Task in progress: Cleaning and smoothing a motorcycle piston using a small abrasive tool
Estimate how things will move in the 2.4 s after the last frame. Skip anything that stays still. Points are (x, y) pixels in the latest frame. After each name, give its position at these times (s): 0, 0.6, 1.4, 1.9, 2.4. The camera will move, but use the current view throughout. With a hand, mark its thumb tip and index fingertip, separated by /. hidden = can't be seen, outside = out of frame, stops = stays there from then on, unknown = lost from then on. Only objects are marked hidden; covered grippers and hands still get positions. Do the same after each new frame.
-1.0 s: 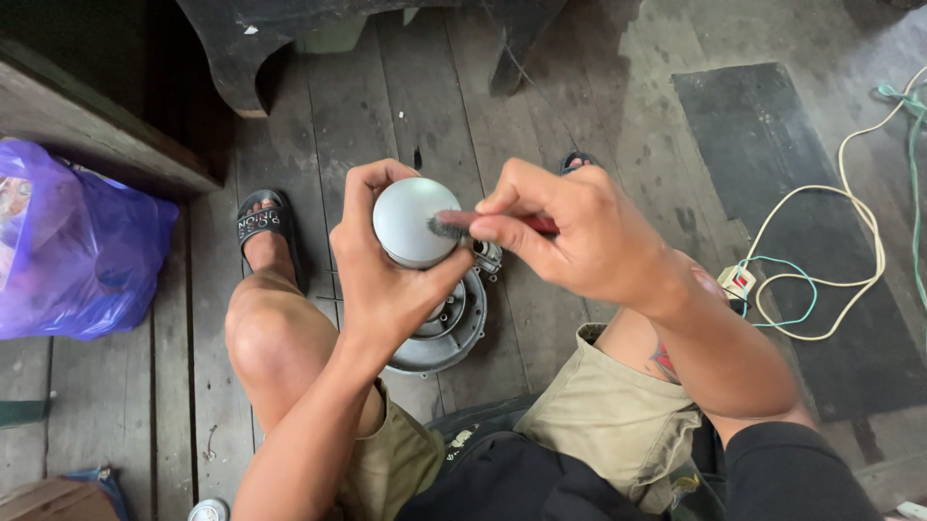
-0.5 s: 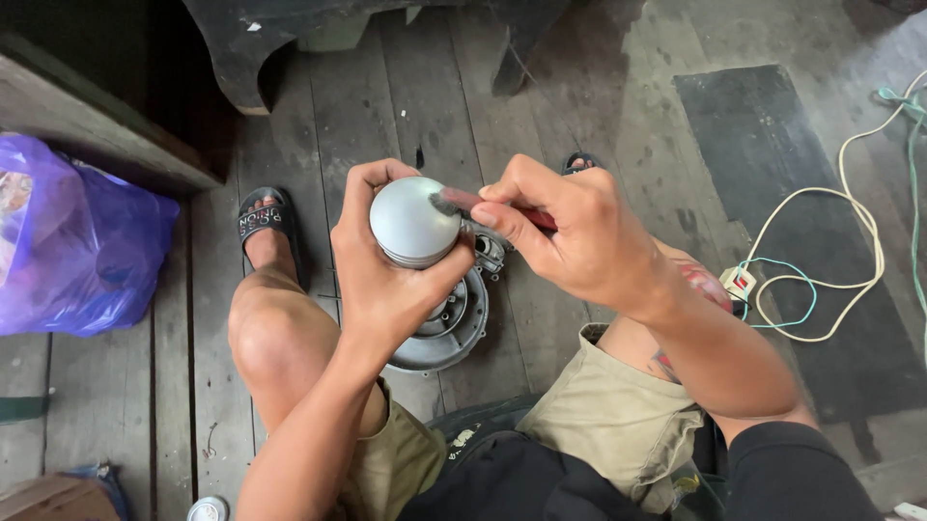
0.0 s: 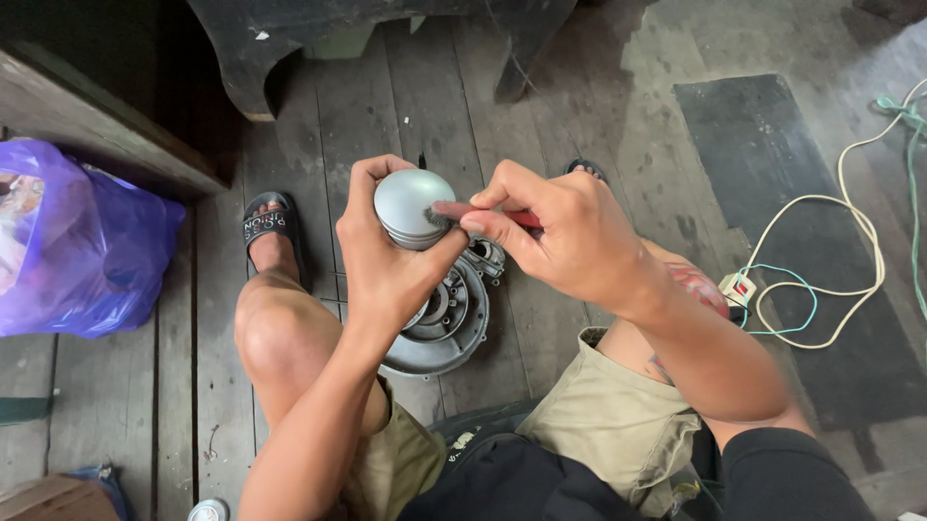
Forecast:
silver motorcycle piston: (414, 208) (437, 224) (434, 223) (432, 221) (429, 218)
small red-handled abrasive brush: (487, 214) (485, 210) (506, 215) (504, 218) (508, 242)
left hand: (465, 224)/(411, 186) (476, 243)/(436, 198) (475, 248)/(434, 194) (472, 244)/(431, 196) (482, 234)/(425, 188)
right hand: (469, 218)/(493, 214) (473, 216)/(495, 204) (483, 221)/(501, 216) (479, 226)/(499, 218) (482, 253)/(498, 240)

